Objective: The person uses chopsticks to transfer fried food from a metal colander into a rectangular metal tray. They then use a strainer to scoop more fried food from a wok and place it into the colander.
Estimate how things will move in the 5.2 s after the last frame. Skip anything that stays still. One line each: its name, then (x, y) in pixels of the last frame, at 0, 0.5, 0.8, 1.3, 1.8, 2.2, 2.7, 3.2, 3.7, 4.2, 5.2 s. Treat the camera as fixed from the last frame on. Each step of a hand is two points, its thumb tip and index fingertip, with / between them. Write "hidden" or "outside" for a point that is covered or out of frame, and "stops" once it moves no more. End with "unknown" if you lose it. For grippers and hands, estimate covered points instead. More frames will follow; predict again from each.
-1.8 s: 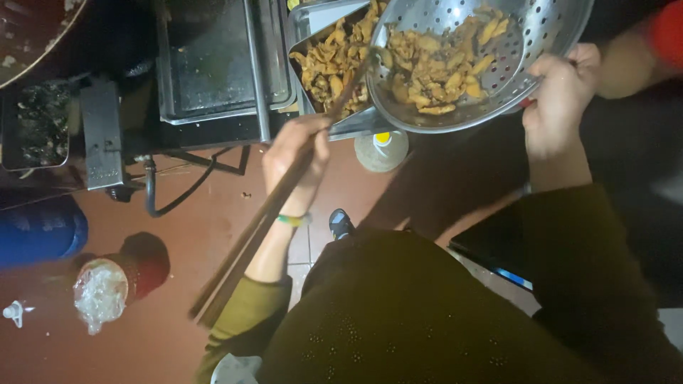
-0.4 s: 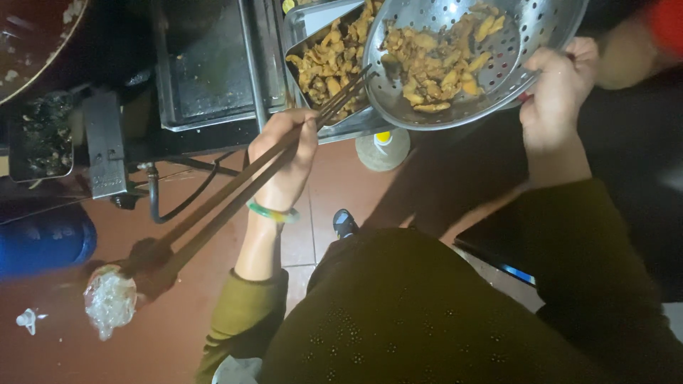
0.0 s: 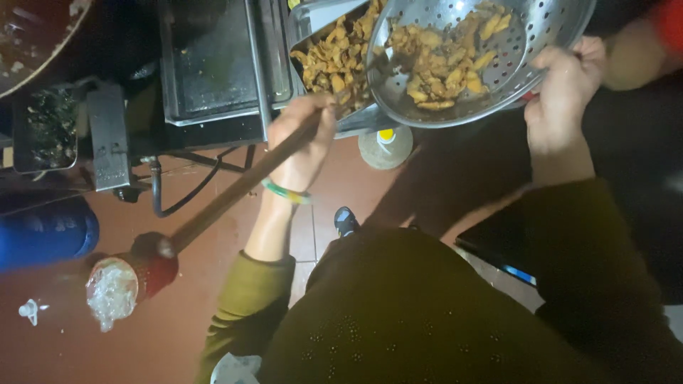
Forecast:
long wooden chopsticks: (272, 160) (175, 205) (197, 208) (208, 187) (277, 145) (292, 162) (265, 144) (290, 150) (315, 151) (271, 161) (360, 120)
metal colander: (482, 41) (482, 40) (477, 40) (483, 38) (484, 43) (484, 42) (472, 34) (489, 15) (505, 10) (522, 9) (522, 11)
piece of fried food: hidden (277, 126) (278, 121) (324, 87) hidden hidden hidden hidden hidden hidden hidden
left hand: (327, 103)/(334, 107) (219, 150)/(226, 145) (227, 166)/(235, 165) (230, 153)/(237, 150) (350, 107)/(359, 99) (340, 119)/(344, 119) (302, 112)/(312, 111) (314, 123)/(319, 120) (356, 115)/(361, 111) (286, 128)/(293, 125) (398, 90)/(402, 86)
right hand: (539, 60)/(562, 49) (539, 60)/(557, 34) (536, 59)/(546, 33) (539, 62)/(566, 52) (537, 71)/(560, 71) (535, 68)/(560, 64) (520, 69)/(542, 71) (546, 50)/(572, 43) (560, 40)/(587, 28) (580, 40)/(604, 27) (581, 38)/(611, 29)

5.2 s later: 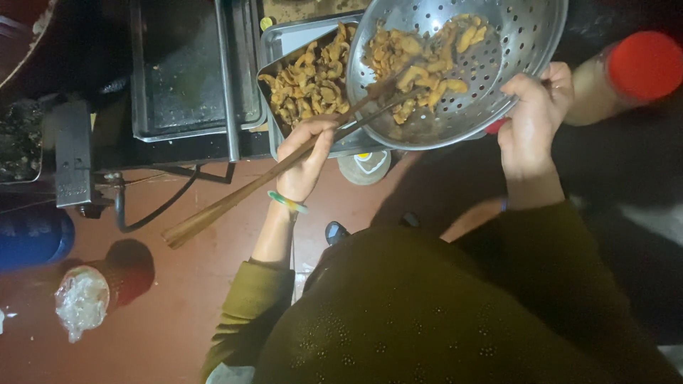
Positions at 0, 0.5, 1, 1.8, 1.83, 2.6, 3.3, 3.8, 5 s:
long wooden chopsticks: (293, 158) (274, 132) (208, 163) (264, 180) (258, 181) (268, 155) (210, 181) (201, 186) (194, 180)
metal colander: (458, 55) (447, 55) (456, 52) (444, 62) (445, 63) (436, 63) (443, 63) (449, 63) (445, 59)
left hand: (330, 131)/(336, 126) (274, 116)/(280, 121) (224, 135)/(233, 133) (309, 142)/(316, 140) (300, 142)/(307, 140) (311, 115)/(319, 110) (241, 144)/(247, 140) (226, 147)/(230, 143) (215, 145)/(221, 142)

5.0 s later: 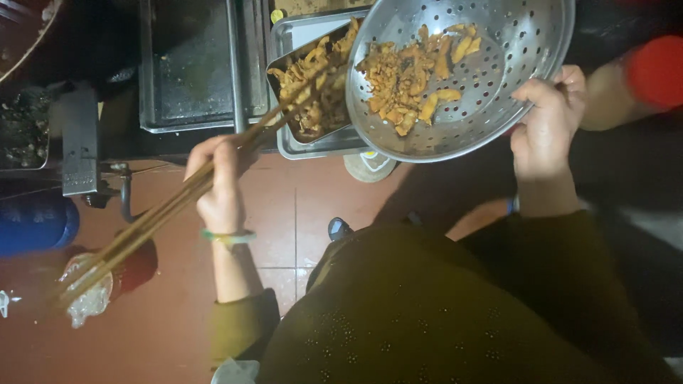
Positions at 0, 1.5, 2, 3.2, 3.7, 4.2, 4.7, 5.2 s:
long wooden chopsticks: (203, 179) (284, 168) (233, 185) (298, 148) (293, 149) (231, 192) (251, 192) (248, 197)
metal colander: (460, 64) (444, 70) (461, 70) (434, 80) (440, 78) (490, 57) (522, 34) (504, 32)
left hand: (225, 145)/(231, 141) (316, 128)/(318, 126) (252, 147)/(259, 144) (312, 125)/(318, 123) (296, 131)/(303, 132) (245, 161)/(251, 159) (265, 160)/(270, 156) (275, 158)/(282, 153)
right hand: (521, 92)/(549, 88) (508, 94)/(534, 82) (520, 99)/(548, 95) (496, 101)/(522, 96) (505, 99)/(532, 95) (553, 88)/(581, 80) (596, 72)/(623, 35) (576, 71)/(609, 21)

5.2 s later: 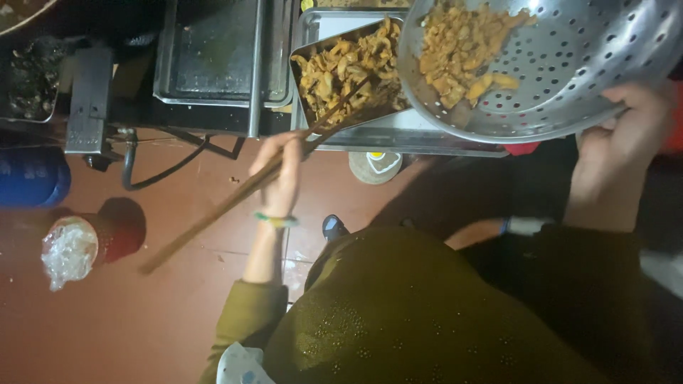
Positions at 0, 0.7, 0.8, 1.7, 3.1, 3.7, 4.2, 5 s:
long wooden chopsticks: (261, 176) (284, 155) (275, 158) (304, 157) (316, 160) (239, 185) (290, 163) (242, 165)
metal colander: (539, 47) (472, 71) (476, 70) (463, 76) (454, 77) (496, 63) (475, 70) (482, 71)
left hand: (293, 140)/(301, 136) (318, 124)/(323, 123) (300, 129)/(305, 128) (326, 129)/(333, 127) (344, 126)/(346, 124) (257, 151)/(261, 149) (331, 136)/(334, 138) (295, 130)/(300, 131)
right hand: (606, 94)/(643, 49) (541, 97)/(563, 89) (543, 97)/(567, 91) (531, 103)/(556, 100) (518, 102)/(544, 98) (552, 95)/(581, 88) (537, 94)/(563, 92) (543, 99)/(570, 95)

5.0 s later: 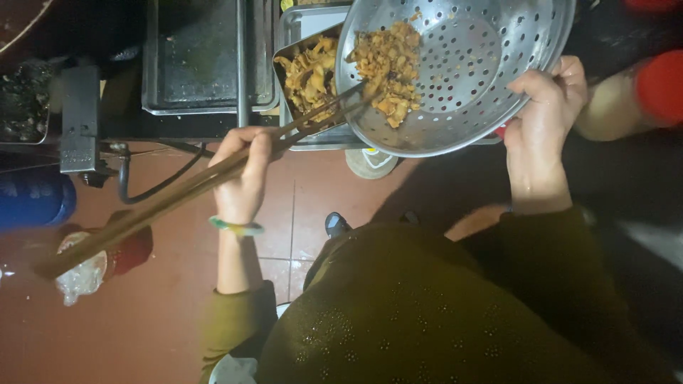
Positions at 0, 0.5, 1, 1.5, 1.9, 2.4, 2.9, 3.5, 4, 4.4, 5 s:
long wooden chopsticks: (213, 176) (191, 182) (247, 167) (247, 172) (240, 171) (193, 183) (238, 152) (205, 175) (200, 173) (216, 163) (226, 160)
metal colander: (455, 60) (466, 58) (440, 59) (430, 58) (435, 58) (464, 52) (450, 60) (467, 54) (465, 54) (461, 54) (454, 54)
left hand: (263, 136)/(270, 137) (221, 138)/(229, 135) (277, 129)/(282, 125) (278, 132)/(285, 130) (277, 133)/(284, 130) (206, 149)/(215, 149) (271, 115)/(278, 114) (244, 130)/(250, 128) (223, 135)/(227, 134) (265, 120)/(271, 122) (280, 124)/(284, 129)
right hand: (518, 84)/(545, 78) (525, 86)/(552, 83) (505, 82)/(530, 78) (493, 79)/(519, 72) (497, 81)/(524, 74) (525, 78)/(550, 67) (514, 85)/(539, 81) (529, 79)/(557, 72) (529, 78)/(553, 67) (524, 78)/(550, 68) (521, 74)/(550, 67)

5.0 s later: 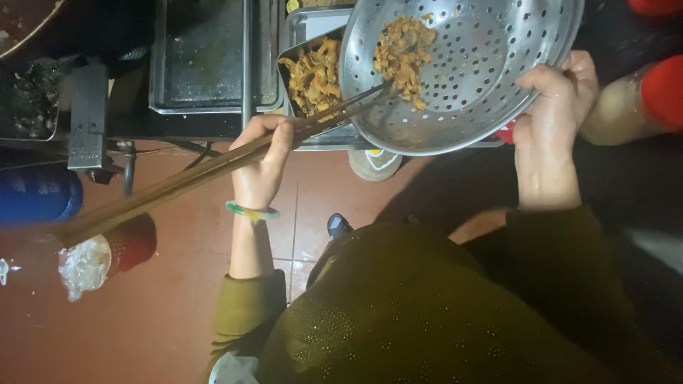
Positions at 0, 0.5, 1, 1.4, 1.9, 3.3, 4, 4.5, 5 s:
long wooden chopsticks: (233, 160) (241, 152) (202, 170) (230, 166) (224, 160) (256, 143) (232, 147) (246, 159) (279, 117)
metal colander: (460, 58) (455, 58) (497, 47) (490, 53) (472, 55) (533, 11) (554, 19) (583, 8) (583, 5)
left hand: (286, 125)/(290, 129) (281, 119)/(286, 122) (229, 131)/(233, 131) (265, 127)/(271, 129) (260, 125)/(268, 125) (274, 113)/(282, 111) (238, 121)/(244, 119) (285, 124)/(292, 123) (311, 84)/(318, 88)
right hand: (526, 78)/(555, 72) (520, 79)/(545, 72) (558, 81)/(585, 65) (554, 81)/(582, 70) (538, 76)/(564, 65) (611, 48)/(627, 37) (636, 71)/(655, 43) (641, 64)/outside (670, 62)/outside

